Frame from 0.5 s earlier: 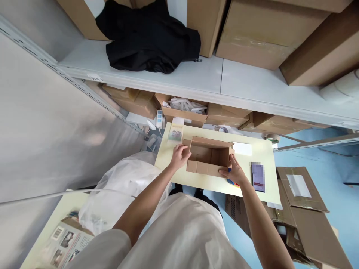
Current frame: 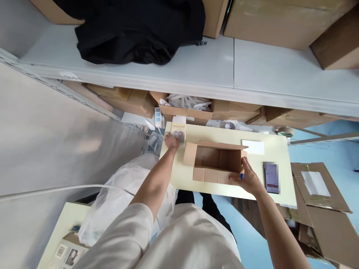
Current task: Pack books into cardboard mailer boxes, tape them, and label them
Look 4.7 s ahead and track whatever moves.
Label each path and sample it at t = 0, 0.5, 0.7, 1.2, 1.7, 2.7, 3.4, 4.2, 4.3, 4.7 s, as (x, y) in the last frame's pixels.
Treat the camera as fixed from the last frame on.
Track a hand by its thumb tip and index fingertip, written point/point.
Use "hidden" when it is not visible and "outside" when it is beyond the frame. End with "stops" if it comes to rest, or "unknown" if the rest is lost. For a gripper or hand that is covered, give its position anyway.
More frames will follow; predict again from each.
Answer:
small cardboard mailer box: (218, 162) (218, 162) (219, 166) (219, 167) (217, 165) (217, 165) (215, 168) (216, 167) (216, 167) (213, 178)
plastic-wrapped pale book: (178, 131) (172, 143) (219, 162) (231, 171) (220, 175) (220, 175) hidden hidden hidden hidden
orange and blue tape dispenser: (242, 174) (242, 174) (242, 174) (242, 174) (242, 174) (242, 174) (242, 174) (250, 172) (260, 170) (231, 171)
left hand: (180, 138)/(172, 135) (166, 153)/(168, 147) (194, 159)/(196, 153) (209, 162)/(212, 155) (190, 163)/(186, 158) (194, 164)/(193, 158) (208, 172)/(208, 156) (207, 170)/(212, 154) (206, 170)/(212, 156) (204, 178)/(211, 163)
right hand: (231, 176)/(242, 157) (231, 174)/(238, 156) (230, 175)/(239, 156) (231, 177)/(237, 157) (239, 171)/(251, 157) (232, 172)/(231, 161) (227, 169)/(227, 156) (253, 179)/(251, 177) (266, 176)/(261, 179) (237, 162)/(242, 170)

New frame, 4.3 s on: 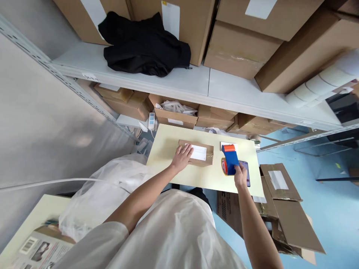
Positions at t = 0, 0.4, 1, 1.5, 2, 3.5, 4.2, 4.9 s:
small cardboard mailer box: (196, 153) (192, 159) (189, 160) (189, 160) (189, 157) (191, 148) (188, 151) (187, 154)
orange and blue tape dispenser: (230, 159) (207, 154) (208, 155) (207, 155) (206, 155) (223, 160) (212, 158) (225, 170)
left hand: (190, 162)/(195, 149) (187, 168)/(193, 154) (196, 150)/(197, 151) (170, 148)/(169, 150) (170, 149)/(165, 147) (210, 167)/(207, 148) (207, 172)/(206, 148) (171, 146)/(165, 141)
right hand: (234, 164)/(232, 167) (210, 147)/(215, 156) (211, 148)/(216, 157) (210, 148)/(218, 157) (209, 148)/(217, 157) (227, 155)/(232, 163) (210, 152)/(212, 156) (222, 175)/(223, 174)

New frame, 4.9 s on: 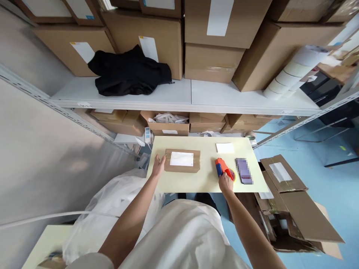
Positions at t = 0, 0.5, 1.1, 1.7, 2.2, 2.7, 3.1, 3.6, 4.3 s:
left hand: (166, 155)/(161, 152) (173, 168)/(169, 156) (170, 161)/(168, 157) (170, 161)/(167, 152) (209, 152)/(211, 149) (216, 153)/(217, 153) (218, 146)/(218, 149) (216, 145)/(214, 146) (224, 144)/(225, 145)
right hand: (222, 175)/(223, 174) (197, 169)/(198, 163) (198, 163)/(199, 158) (199, 165)/(198, 157) (221, 156)/(217, 152) (225, 153)/(221, 151) (226, 150)/(225, 153) (227, 146)/(226, 142) (225, 145)/(224, 146)

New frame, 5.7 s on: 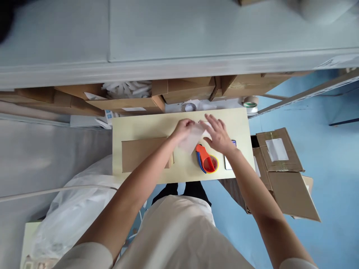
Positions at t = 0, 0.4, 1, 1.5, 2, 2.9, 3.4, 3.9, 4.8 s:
white adhesive label: (191, 137) (183, 171) (141, 207) (134, 230) (115, 223) (140, 189) (187, 153) (163, 159) (135, 190)
label backing paper: hidden hidden hidden hidden hidden (120, 177) (115, 119) (107, 93) hidden
left hand: (195, 123)/(196, 128) (166, 178)/(176, 168) (126, 215)/(144, 206) (118, 248)/(133, 230) (128, 240)/(137, 235) (104, 186)/(106, 189) (102, 118)/(110, 120) (114, 97)/(110, 89) (122, 192)/(132, 182)
right hand: (210, 136)/(203, 123) (195, 164)/(191, 161) (138, 222)/(137, 209) (137, 236)/(131, 228) (127, 247)/(126, 240) (154, 205)/(163, 199) (198, 173)/(203, 172) (174, 175)/(177, 175) (159, 185)/(165, 179)

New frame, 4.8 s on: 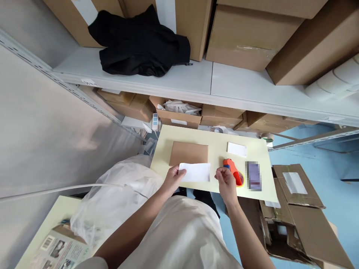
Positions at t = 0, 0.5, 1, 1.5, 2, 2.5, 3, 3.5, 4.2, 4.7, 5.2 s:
small cardboard mailer box: (189, 154) (189, 154) (189, 154) (189, 154) (188, 157) (195, 154) (197, 159) stops
white adhesive label: (195, 173) (196, 175) (200, 173) (200, 175) (193, 181) (203, 174) (204, 169) (201, 159) (197, 158) stops
left hand: (187, 171)/(190, 168) (187, 172)/(189, 172) (189, 169)/(188, 162) (190, 171)/(186, 161) (173, 171)/(171, 162) (180, 171)/(180, 164) (179, 154)/(180, 159) (189, 154)/(190, 154) (187, 155)/(186, 153) (189, 157)/(189, 151) (189, 160)/(186, 147)
right hand: (217, 170)/(216, 170) (209, 173)/(209, 176) (215, 170)/(214, 173) (217, 174)/(215, 176) (205, 174)/(205, 177) (214, 169)/(216, 172) (217, 163)/(218, 165) (214, 157)/(215, 161) (207, 157)/(208, 157) (209, 158)/(211, 151) (202, 167)/(208, 155)

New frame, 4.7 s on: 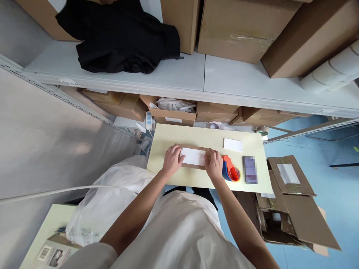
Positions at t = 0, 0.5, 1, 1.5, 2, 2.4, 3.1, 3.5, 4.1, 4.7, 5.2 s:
small cardboard mailer box: (193, 157) (192, 157) (191, 156) (231, 168) outside (350, 239) hidden hidden hidden hidden hidden
white adhesive label: (193, 156) (193, 156) (191, 156) (232, 168) outside hidden hidden hidden hidden hidden hidden
left hand: (185, 156)/(184, 150) (185, 159)/(181, 147) (183, 158)/(175, 149) (220, 156)/(211, 146) outside/(352, 189) (295, 201)/(294, 192) (182, 196)/(182, 192) (157, 229)/(149, 223) outside outside outside
right hand: (205, 156)/(207, 149) (199, 166)/(204, 153) (208, 162)/(210, 158) (258, 188)/(254, 179) outside (316, 244)/(325, 239) (197, 197)/(191, 193) (180, 202)/(174, 202) outside outside outside

